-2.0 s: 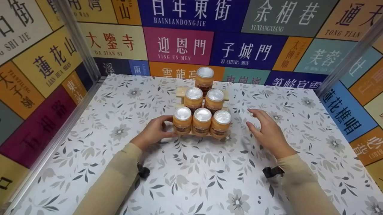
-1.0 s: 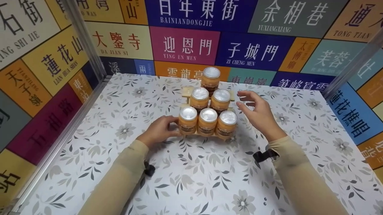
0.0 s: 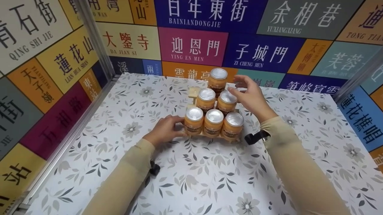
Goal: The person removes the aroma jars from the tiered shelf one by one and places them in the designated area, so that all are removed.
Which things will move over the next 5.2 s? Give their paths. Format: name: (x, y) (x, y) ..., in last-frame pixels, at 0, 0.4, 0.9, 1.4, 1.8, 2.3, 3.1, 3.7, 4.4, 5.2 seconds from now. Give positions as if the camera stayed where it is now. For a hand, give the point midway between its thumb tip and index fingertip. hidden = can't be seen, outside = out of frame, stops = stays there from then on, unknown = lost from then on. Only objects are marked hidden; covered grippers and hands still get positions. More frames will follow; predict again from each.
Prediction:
orange aroma jar with silver lid: (218, 79) (218, 79) (218, 79) (219, 79) (226, 79) (244, 82) (256, 95) (254, 108) (253, 112) (251, 113)
right hand: (234, 80) (228, 75) (224, 74) (225, 74) (233, 73) (252, 73) (263, 87) (261, 101) (261, 104) (260, 98)

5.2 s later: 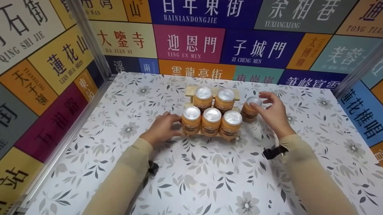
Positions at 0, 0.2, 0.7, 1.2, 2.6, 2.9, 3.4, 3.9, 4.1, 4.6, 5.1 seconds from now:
orange aroma jar with silver lid: (224, 100) (224, 100) (224, 100) (224, 100) (225, 99) (226, 97) (233, 95) (255, 94) (262, 97) (278, 105) (275, 112)
right hand: (259, 95) (256, 93) (248, 88) (237, 91) (230, 93) (232, 89) (240, 86) (262, 85) (269, 87) (284, 96) (282, 103)

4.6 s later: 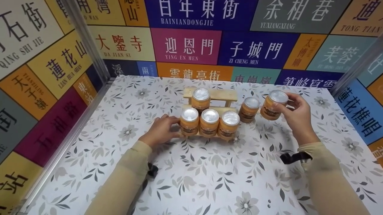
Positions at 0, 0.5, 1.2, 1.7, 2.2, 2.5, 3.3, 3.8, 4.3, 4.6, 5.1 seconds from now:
orange aroma jar with silver lid: (274, 105) (271, 112) (267, 113) (266, 113) (263, 115) stops
right hand: (281, 96) (279, 103) (275, 104) (275, 104) (273, 99) (264, 99) (235, 96) (219, 91) (208, 92) stops

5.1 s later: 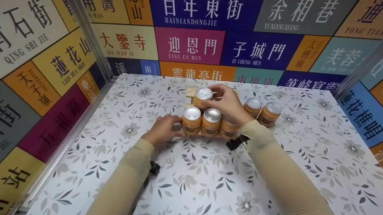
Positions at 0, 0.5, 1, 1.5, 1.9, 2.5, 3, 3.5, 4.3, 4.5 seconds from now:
orange aroma jar with silver lid: (203, 99) (205, 97) (219, 90) (244, 93) (255, 104) (254, 119) (252, 124) stops
right hand: (208, 93) (211, 89) (226, 80) (252, 82) (264, 93) (261, 109) (259, 115) (259, 115) (256, 109) (254, 109)

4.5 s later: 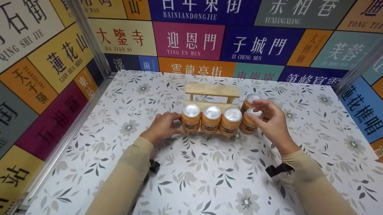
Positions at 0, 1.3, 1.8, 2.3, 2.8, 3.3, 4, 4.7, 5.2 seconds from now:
orange aroma jar with silver lid: (230, 121) (230, 121) (231, 122) (239, 119) (252, 117) (272, 114) (278, 118) (271, 124) (272, 123)
right hand: (254, 106) (237, 114) (238, 114) (247, 110) (261, 106) (282, 104) (288, 107) (280, 114) (278, 112)

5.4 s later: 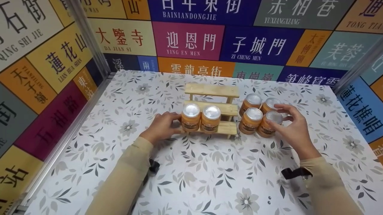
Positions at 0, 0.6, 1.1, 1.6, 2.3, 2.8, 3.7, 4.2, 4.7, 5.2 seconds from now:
orange aroma jar with silver lid: (211, 119) (211, 119) (211, 119) (210, 119) (214, 120) (226, 124) (244, 131) (251, 135) (247, 139) (247, 139)
right hand: (274, 110) (248, 112) (226, 114) (218, 111) (221, 113) (234, 116) (253, 125) (260, 128) (255, 132) (257, 127)

